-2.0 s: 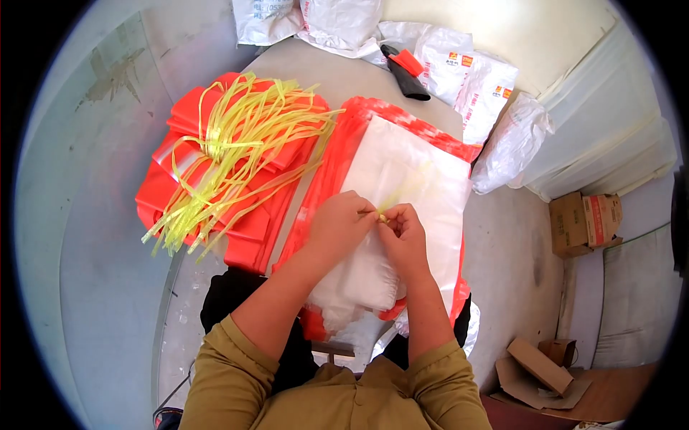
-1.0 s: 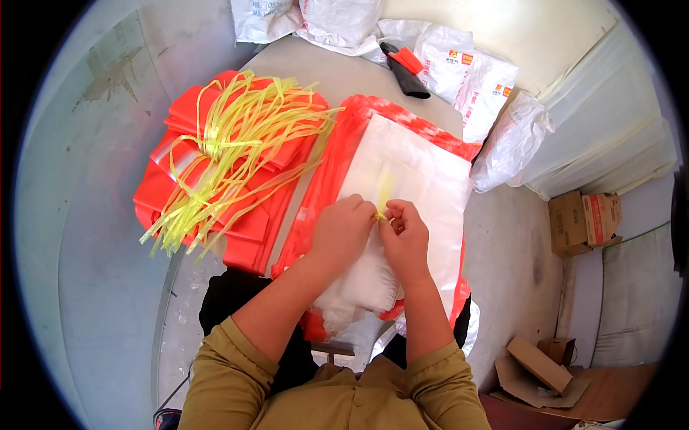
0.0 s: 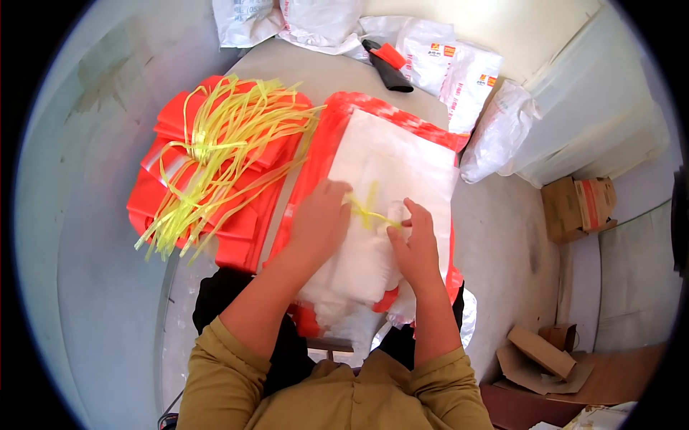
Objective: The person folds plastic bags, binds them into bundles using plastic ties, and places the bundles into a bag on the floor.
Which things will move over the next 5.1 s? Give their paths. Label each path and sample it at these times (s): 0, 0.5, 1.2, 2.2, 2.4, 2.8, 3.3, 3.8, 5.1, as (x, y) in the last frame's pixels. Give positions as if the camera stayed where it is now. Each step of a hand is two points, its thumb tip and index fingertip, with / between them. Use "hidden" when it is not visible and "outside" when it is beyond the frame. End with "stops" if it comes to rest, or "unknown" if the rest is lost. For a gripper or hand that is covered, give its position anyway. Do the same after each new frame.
white bag bundle with yellow tie: (366, 226) (352, 211) (408, 254) (452, 340) (425, 331) (421, 329) (428, 329) (428, 329) hidden
batch of white plastic bags: (401, 181) (401, 181) (401, 181) (401, 181) (401, 181) (401, 181) (401, 181) (401, 181) (386, 204)
left hand: (346, 206)/(347, 196) (345, 205)/(352, 195) (382, 232)/(387, 212) (385, 250)/(392, 220) (390, 251)/(393, 221) (387, 249)/(387, 218) (385, 248)/(388, 219) (379, 249)/(387, 220) (348, 219)/(356, 194)
right hand: (391, 231)/(403, 204) (389, 229)/(409, 191) (419, 288)/(425, 260) (441, 355)/(444, 346) (408, 351)/(412, 347) (390, 337)/(396, 334) (391, 346)/(391, 340) (401, 340)/(399, 338) (403, 215)/(403, 184)

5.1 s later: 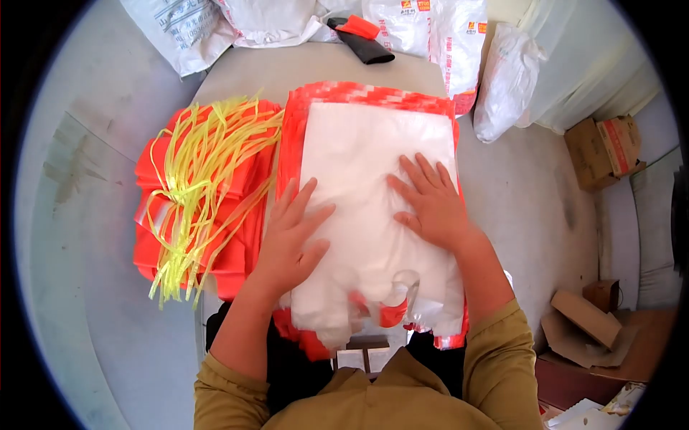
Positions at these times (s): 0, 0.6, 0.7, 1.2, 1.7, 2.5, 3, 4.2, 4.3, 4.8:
batch of white plastic bags: (371, 210) (370, 210) (370, 208) (373, 205) (379, 211) (377, 216) stops
left hand: (325, 241)/(330, 209) (326, 234)/(330, 202) (328, 234)/(331, 201) (332, 238)/(338, 201) (332, 235)/(338, 201) (330, 231)/(335, 200) (293, 213)/(290, 195) (315, 273)/(325, 251) (323, 263)/(331, 242) (341, 233)/(354, 219)
right hand: (399, 215)/(391, 178) (388, 192)/(380, 156) (379, 186)/(372, 152) (371, 166)/(363, 132) (438, 197)/(437, 172) (389, 259)/(384, 243) (399, 248)/(393, 243) (391, 285)/(378, 276) (391, 287)/(378, 280) (387, 291)/(377, 286)

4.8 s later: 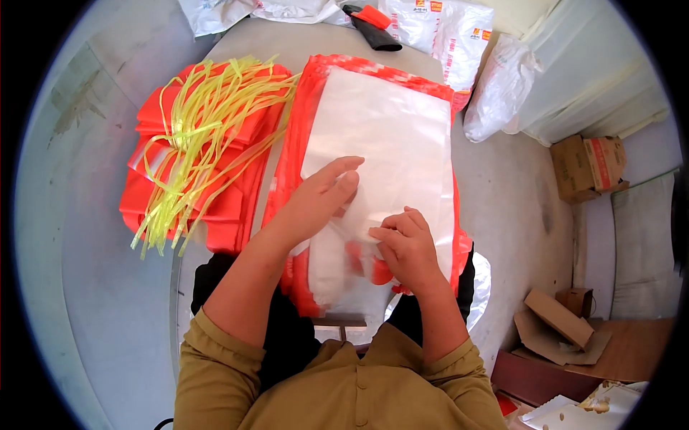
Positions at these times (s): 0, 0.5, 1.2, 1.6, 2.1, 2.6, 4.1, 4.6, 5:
left hand: (354, 171)/(361, 168) (348, 188)/(360, 173) (365, 185)/(366, 175) (366, 196)/(373, 183) (362, 198)/(369, 187) (367, 204)/(367, 187) (368, 208)/(369, 198) (368, 214)/(372, 202) (370, 215)/(369, 206)
right hand: (385, 242)/(377, 234) (384, 241)/(376, 233) (385, 239)/(376, 231) (386, 237)/(376, 227) (383, 225)/(379, 214) (382, 203)/(380, 194) (432, 266)/(425, 242) (439, 259)/(433, 223) (440, 228)/(434, 205)

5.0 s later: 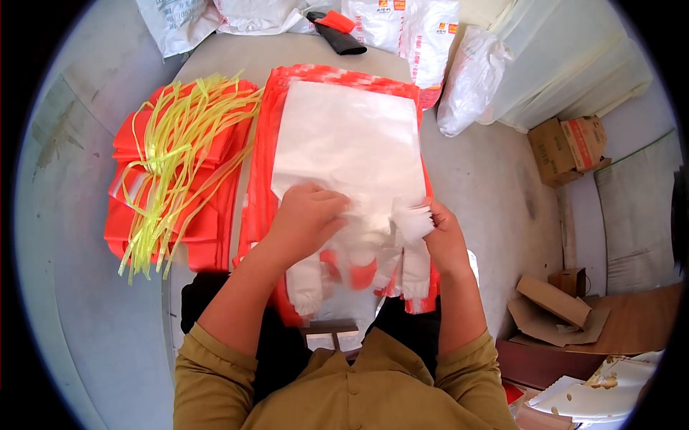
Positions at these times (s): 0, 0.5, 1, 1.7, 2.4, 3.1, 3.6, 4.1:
left hand: (340, 222)/(338, 213) (340, 222)/(340, 213) (337, 231)/(348, 220) (333, 231)/(344, 219) (337, 221)/(343, 210) (334, 221)/(343, 202) (318, 221)/(336, 205) (323, 212)/(339, 194)
right hand: (413, 227)/(405, 206) (394, 212)/(387, 191) (381, 201)/(376, 192) (363, 205)/(352, 193) (352, 209)/(339, 195) (365, 229)/(353, 211) (362, 224)/(347, 203) (364, 212)/(353, 196)

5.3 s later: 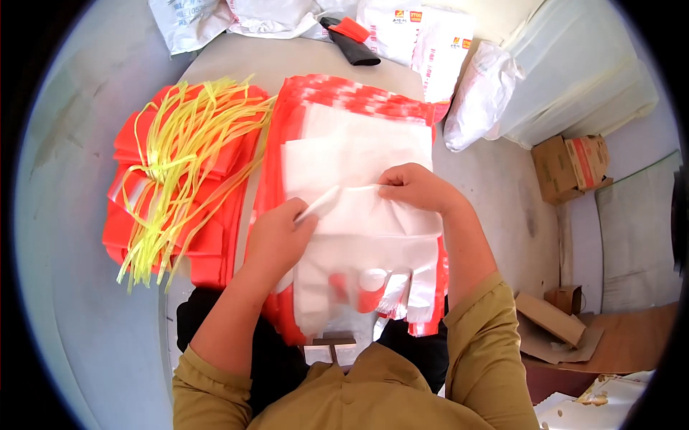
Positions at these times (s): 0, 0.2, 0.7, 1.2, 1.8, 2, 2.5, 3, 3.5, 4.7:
batch of white plastic bags: (361, 199) (360, 202) (368, 207) (364, 207) (364, 206) (363, 207) (364, 204) (367, 204) (375, 231) (370, 215)
left hand: (312, 219)/(304, 220) (314, 218)/(305, 220) (313, 221)/(304, 225) (310, 220)/(303, 227) (309, 219)/(298, 215) (302, 220)/(293, 213) (308, 247)/(309, 220) (296, 244)/(313, 221) (307, 250)/(318, 240) (325, 215)/(324, 180)
right hand: (382, 193)/(382, 193) (381, 194)/(379, 194) (425, 221)/(423, 198) (425, 221)/(424, 209) (423, 220)/(420, 213) (419, 232)/(420, 214) (420, 248)/(419, 215) (428, 245)/(418, 220) (448, 254)/(439, 240) (412, 227)/(418, 201)

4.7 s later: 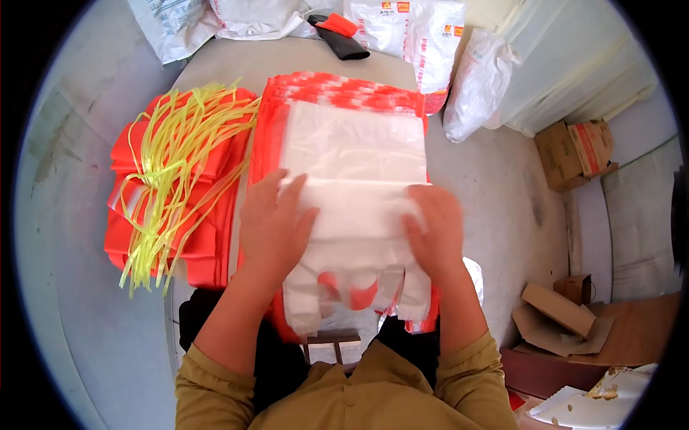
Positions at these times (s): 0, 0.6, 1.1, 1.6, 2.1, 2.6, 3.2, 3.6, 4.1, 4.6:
batch of white plastic bags: (355, 210) (348, 208) (356, 211) (339, 187) (334, 204) (323, 213) (331, 207) (340, 209) (325, 220) (310, 221)
yellow plastic tie: hidden hidden hidden hidden hidden hidden (202, 199) (210, 194) (278, 194) (271, 195)
left hand: (309, 212)/(305, 176) (326, 230)/(337, 205) (327, 225)/(337, 203) (321, 228)/(314, 188) (322, 247)/(304, 180) (310, 268)/(320, 212) (199, 211)/(197, 198) (210, 199)/(211, 203) (290, 191)/(318, 189) (303, 212)/(303, 190)
right hand: (402, 220)/(405, 192) (369, 235)/(353, 199) (385, 226)/(371, 199) (383, 189)/(404, 155) (350, 196)/(371, 170) (339, 203)/(357, 167) (341, 210)/(339, 190) (348, 208)/(356, 181) (334, 213)/(356, 182) (364, 217)/(366, 189)

